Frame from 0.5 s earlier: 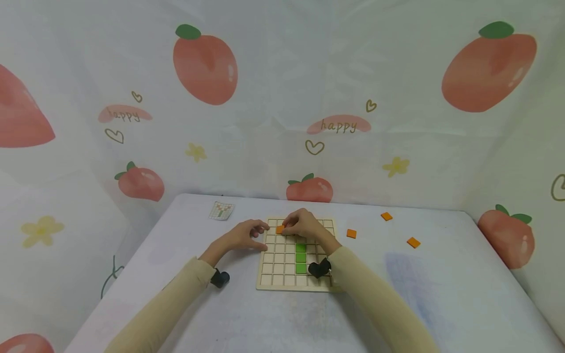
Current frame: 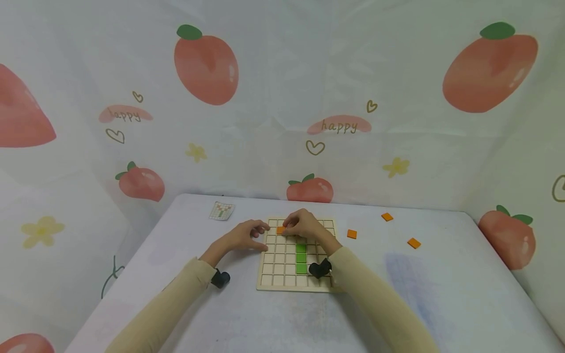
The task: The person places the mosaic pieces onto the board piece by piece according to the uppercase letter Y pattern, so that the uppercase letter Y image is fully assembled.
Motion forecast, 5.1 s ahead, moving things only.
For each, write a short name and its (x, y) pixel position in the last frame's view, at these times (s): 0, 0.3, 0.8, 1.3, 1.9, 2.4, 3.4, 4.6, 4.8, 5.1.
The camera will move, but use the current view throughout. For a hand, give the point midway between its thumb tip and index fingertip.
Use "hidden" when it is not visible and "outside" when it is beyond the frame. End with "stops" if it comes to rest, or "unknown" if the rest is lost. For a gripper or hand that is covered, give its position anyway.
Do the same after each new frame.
orange square mosaic tile: (352, 233) (352, 233) (352, 233) (352, 233) (352, 233) (352, 234) (353, 231) (346, 242) (342, 241) (336, 242)
right hand: (280, 231) (282, 231) (311, 229) (339, 228) (347, 233) (349, 235) (352, 234) (344, 245) (340, 245) (333, 245)

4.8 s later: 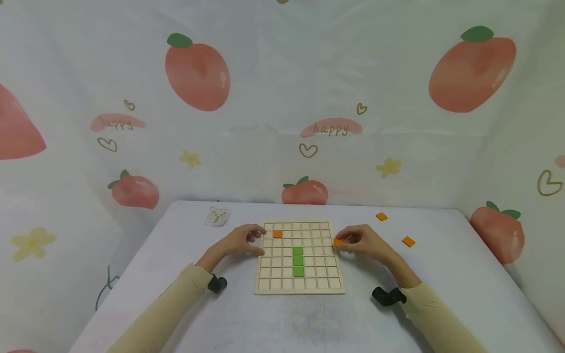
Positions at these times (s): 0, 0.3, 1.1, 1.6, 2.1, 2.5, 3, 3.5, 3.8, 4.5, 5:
orange square mosaic tile: (338, 242) (332, 243) (303, 242) (294, 240) (289, 241) stops
right hand: (336, 246) (329, 247) (300, 244) (289, 242) (284, 243) (283, 243) (282, 244) (283, 243) (289, 242) (322, 242) (345, 246)

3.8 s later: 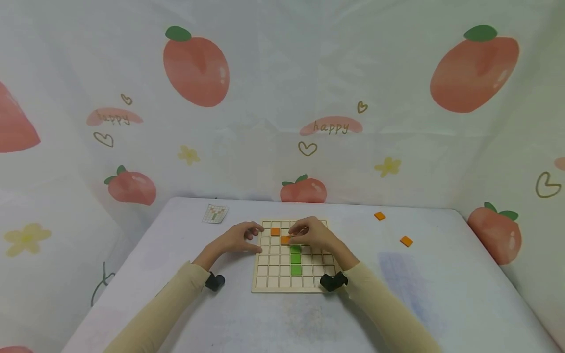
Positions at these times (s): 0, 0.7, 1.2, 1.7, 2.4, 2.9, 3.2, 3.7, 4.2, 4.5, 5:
orange square mosaic tile: (406, 240) (406, 240) (406, 240) (406, 240) (406, 240) (406, 240) (406, 240) (406, 241) (404, 240) (400, 237) (390, 236)
right hand: (287, 240) (320, 241) (343, 245) (369, 247) (394, 240) (403, 239) (403, 241) (402, 243) (399, 242) (396, 239) (386, 239)

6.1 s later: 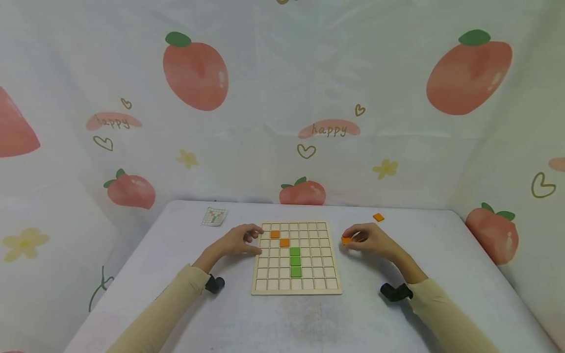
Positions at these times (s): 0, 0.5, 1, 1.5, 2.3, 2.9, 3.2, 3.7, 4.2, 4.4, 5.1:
orange square mosaic tile: (347, 240) (328, 239) (313, 238) (306, 240) stops
right hand: (344, 244) (325, 243) (309, 243) (302, 243) (300, 244) (300, 244) (300, 244) (317, 242) (352, 241) (362, 239) (378, 226)

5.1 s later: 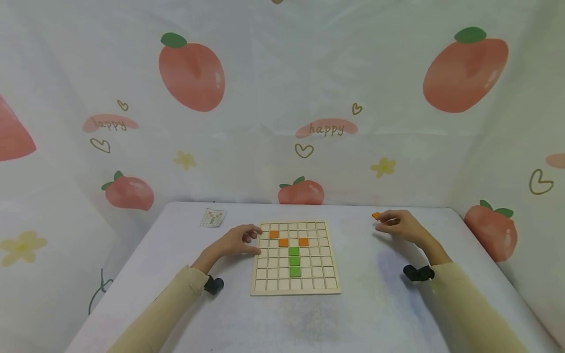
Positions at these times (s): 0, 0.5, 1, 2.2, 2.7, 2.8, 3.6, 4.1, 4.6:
orange square mosaic tile: (376, 215) (376, 215) (378, 216) (377, 216) (375, 216) (375, 218) (361, 225) (344, 231) (325, 233)
right hand: (376, 225) (375, 218) (374, 218) (374, 218) (373, 219) (373, 220) (360, 228) (343, 235) (325, 235)

